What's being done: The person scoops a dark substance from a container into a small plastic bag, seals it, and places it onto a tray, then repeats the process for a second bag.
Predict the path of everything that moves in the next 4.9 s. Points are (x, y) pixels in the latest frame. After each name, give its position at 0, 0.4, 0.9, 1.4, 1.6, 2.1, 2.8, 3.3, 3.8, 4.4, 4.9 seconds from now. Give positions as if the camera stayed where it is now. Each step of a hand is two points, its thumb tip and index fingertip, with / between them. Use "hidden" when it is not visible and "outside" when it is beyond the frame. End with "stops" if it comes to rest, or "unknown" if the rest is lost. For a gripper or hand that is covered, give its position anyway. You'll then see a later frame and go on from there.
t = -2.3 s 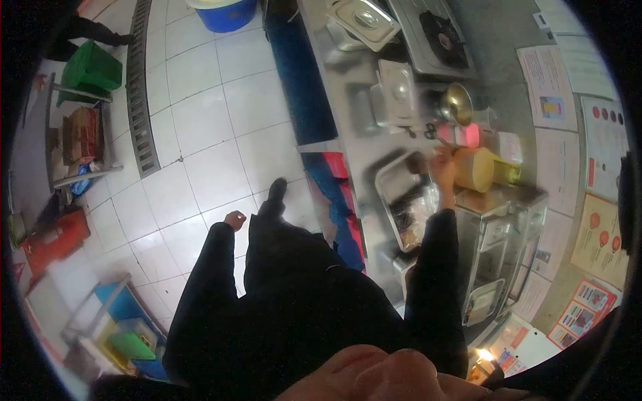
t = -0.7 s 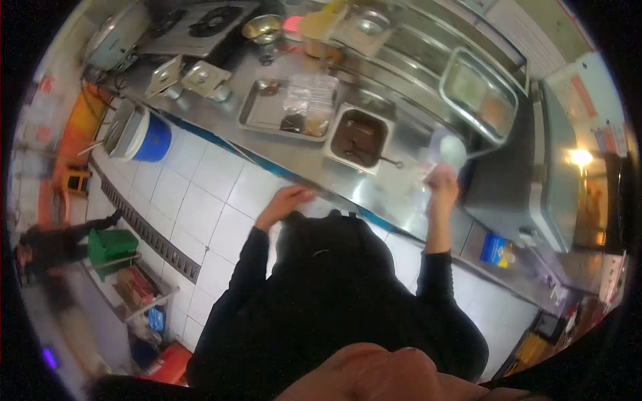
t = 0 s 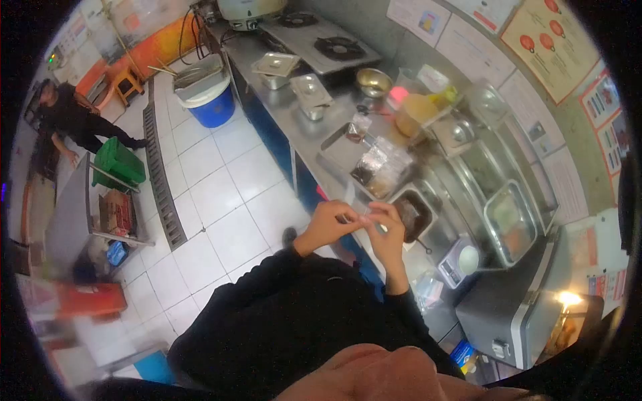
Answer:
small clear plastic bag: (359, 215) (350, 219) (356, 193) (339, 178) (326, 166) (300, 143) (276, 132) (285, 141) (311, 156) (325, 203) (328, 217)
long-handled dark spoon: (417, 238) (417, 238) (417, 238) (417, 238) (417, 238) (417, 238) (417, 238) (417, 238) (417, 238) (417, 238) (413, 222)
left hand: (361, 222)/(357, 220) (345, 227)/(337, 224) (349, 204)/(342, 202) (330, 171)/(332, 178) (314, 161)/(314, 166) (296, 139)/(289, 139) (273, 135)/(274, 127) (286, 150)/(286, 133) (315, 165)/(312, 151) (339, 213)/(331, 199) (345, 224)/(334, 211)
right hand: (363, 222)/(365, 216) (353, 222)/(357, 222) (360, 195)/(362, 193) (348, 171)/(343, 173) (336, 156)/(335, 161) (305, 142)/(312, 145) (278, 137)/(280, 137) (288, 132)/(299, 138) (319, 151)/(327, 157) (426, 241)/(438, 233) (420, 228)/(419, 224)

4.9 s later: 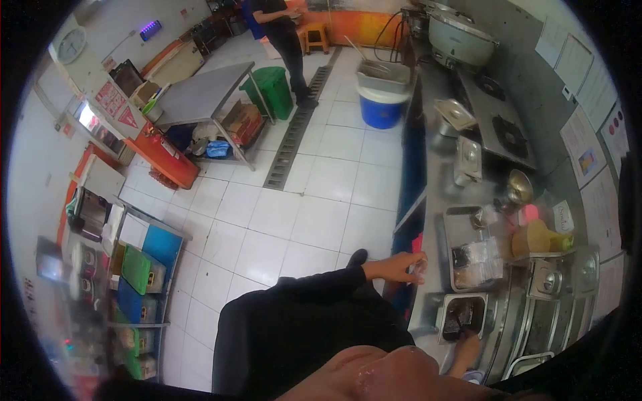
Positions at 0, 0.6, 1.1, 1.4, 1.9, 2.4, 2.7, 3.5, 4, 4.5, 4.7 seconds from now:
small clear plastic bag: (415, 268) (418, 269) (419, 270) (418, 270) (419, 271) (419, 272) (418, 272) (419, 274) (426, 278) (432, 282) (428, 278)
left hand: (423, 283)/(423, 267) (424, 286)/(424, 271) (424, 285)/(424, 271) (424, 286)/(423, 271) (424, 287)/(424, 272) (423, 289)/(425, 273) (423, 288)/(425, 274) (424, 290)/(425, 276) (429, 293)/(432, 280) (433, 294)/(438, 282) (431, 290)/(437, 277)
right hand: (463, 335)/(465, 331) (475, 338)/(476, 333) (473, 338)/(474, 334) (475, 338)/(476, 333) (470, 332)/(473, 326) (467, 335)/(468, 328) (465, 334)/(468, 327) (459, 331)/(460, 329) (458, 331)/(461, 330) (461, 341)/(462, 339) (461, 348)/(462, 347)

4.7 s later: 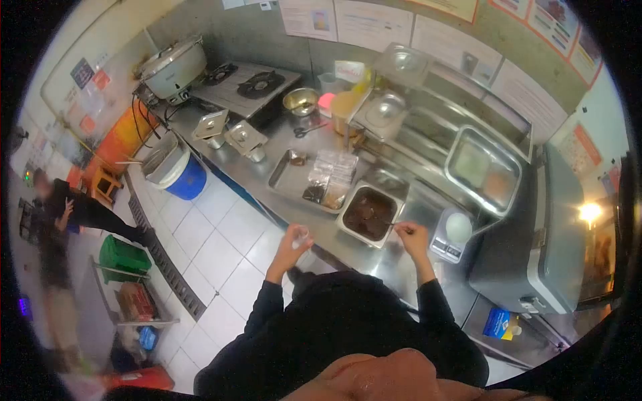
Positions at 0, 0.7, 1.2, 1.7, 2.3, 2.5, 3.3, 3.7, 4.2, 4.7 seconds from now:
small clear plastic bag: (300, 238) (318, 222) (358, 202) (367, 194) (363, 193) (362, 194) (359, 196) (354, 198) (331, 217) (310, 231)
long-handled dark spoon: (384, 222) (391, 223) (402, 195) (392, 187) (389, 190) (385, 192) (383, 197) (385, 196) (371, 220) hidden
left hand: (312, 240)/(305, 228) (328, 229)/(323, 215) (366, 210)/(360, 196) (377, 203)/(368, 190) (374, 200)/(360, 178) (372, 203)/(362, 185) (369, 204)/(358, 182) (366, 208)/(358, 192) (340, 218)/(334, 210) (304, 229)/(307, 228)
right hand: (397, 227)/(398, 225) (402, 229)/(402, 228) (423, 202)/(424, 200) (420, 193)/(420, 190) (420, 198)/(414, 193) (420, 200)/(414, 196) (415, 205)/(409, 200) (407, 211)/(409, 207) (377, 223)/(380, 216) (316, 223)/(310, 225)

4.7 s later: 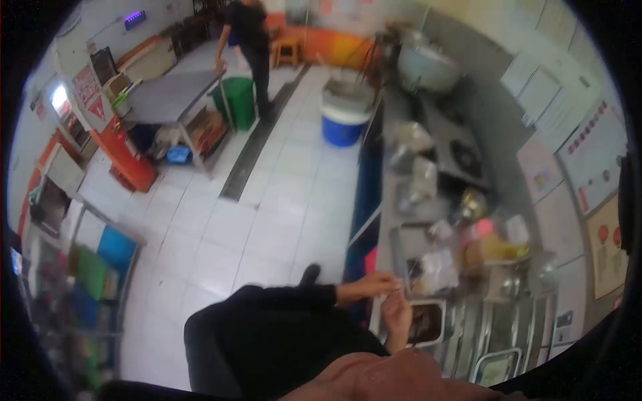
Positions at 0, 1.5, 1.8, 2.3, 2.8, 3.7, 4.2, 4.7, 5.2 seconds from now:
small clear plastic bag: (395, 290) (384, 292) (397, 286) (388, 292) (391, 295) (407, 260) (434, 233) stops
left hand: (397, 286)/(396, 285) (391, 287)/(388, 279) (392, 275)/(392, 277) (389, 285)/(389, 284) (392, 290)/(390, 289) (388, 241)/(393, 237) (356, 195)/(359, 200) (317, 87)/(307, 64) (349, 37)/(395, 50)
right hand: (404, 291)/(400, 286) (390, 291)/(392, 289) (404, 290)/(404, 289) (399, 295)/(398, 295) (393, 294)/(396, 294) (411, 258)/(411, 255) (435, 231)/(437, 231) (440, 229)/(443, 229) (493, 126)/(478, 118)

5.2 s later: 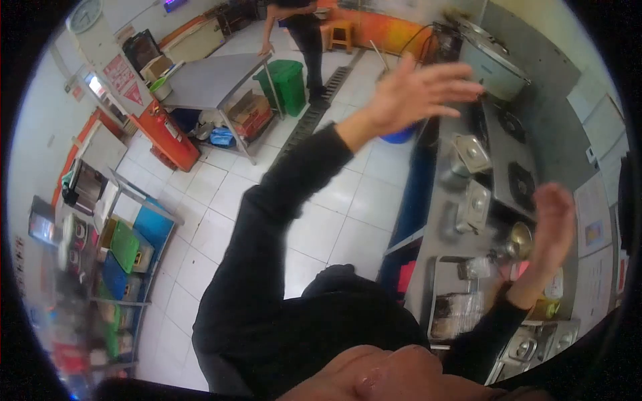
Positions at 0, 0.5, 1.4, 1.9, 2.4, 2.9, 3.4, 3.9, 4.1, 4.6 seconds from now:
small clear plastic bag: hidden hidden hidden hidden hidden (423, 371) (420, 356) (417, 353) (415, 350) (415, 342)
left hand: (400, 47)/(468, 69) (383, 295)/(390, 289) (350, 308)/(349, 308) (360, 297)/(359, 298) (376, 288)/(377, 286) (410, 367)/(416, 365) (407, 355)/(409, 355) (405, 349)/(406, 350) (405, 345)/(404, 349) (404, 345)/(402, 342)
right hand: (572, 211)/(557, 190) (483, 299)/(453, 300) (373, 339)/(370, 338) (413, 393)/(410, 393) outside (429, 376)/(430, 380) (431, 365)/(429, 368) (430, 361)/(428, 366) (424, 358)/(423, 362) (420, 355)/(424, 352)

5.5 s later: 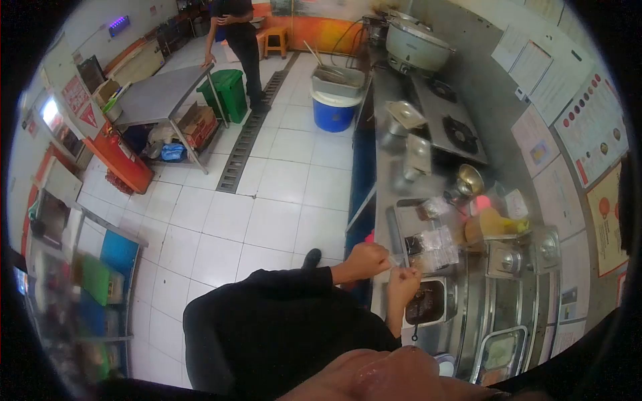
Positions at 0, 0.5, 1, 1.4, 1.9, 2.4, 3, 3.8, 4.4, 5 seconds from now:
small clear plastic bag: (397, 263) (399, 251) (398, 252) (401, 268) (397, 261) (391, 251) (404, 237) (410, 246) (385, 243) (381, 242)
long-handled dark spoon: (417, 320) (417, 320) (417, 320) (417, 320) (417, 320) (417, 320) (417, 320) (417, 320) (421, 313) (425, 308)
left hand: (387, 265)/(379, 262) (389, 261)/(380, 259) (388, 258)/(384, 256) (393, 266)/(392, 262) (393, 257)/(391, 258) (391, 248)/(391, 243) (397, 244)/(402, 233) (410, 255)/(422, 240) (390, 254)/(394, 242) (386, 254)/(387, 240)
right hand: (397, 271)/(401, 273) (399, 263)/(406, 263) (395, 265)/(399, 271) (406, 270)/(411, 268) (405, 267)/(401, 267) (390, 260)/(397, 258) (409, 239)/(412, 239) (414, 251)/(418, 261) (418, 316)/(423, 316) (428, 311)/(431, 310)

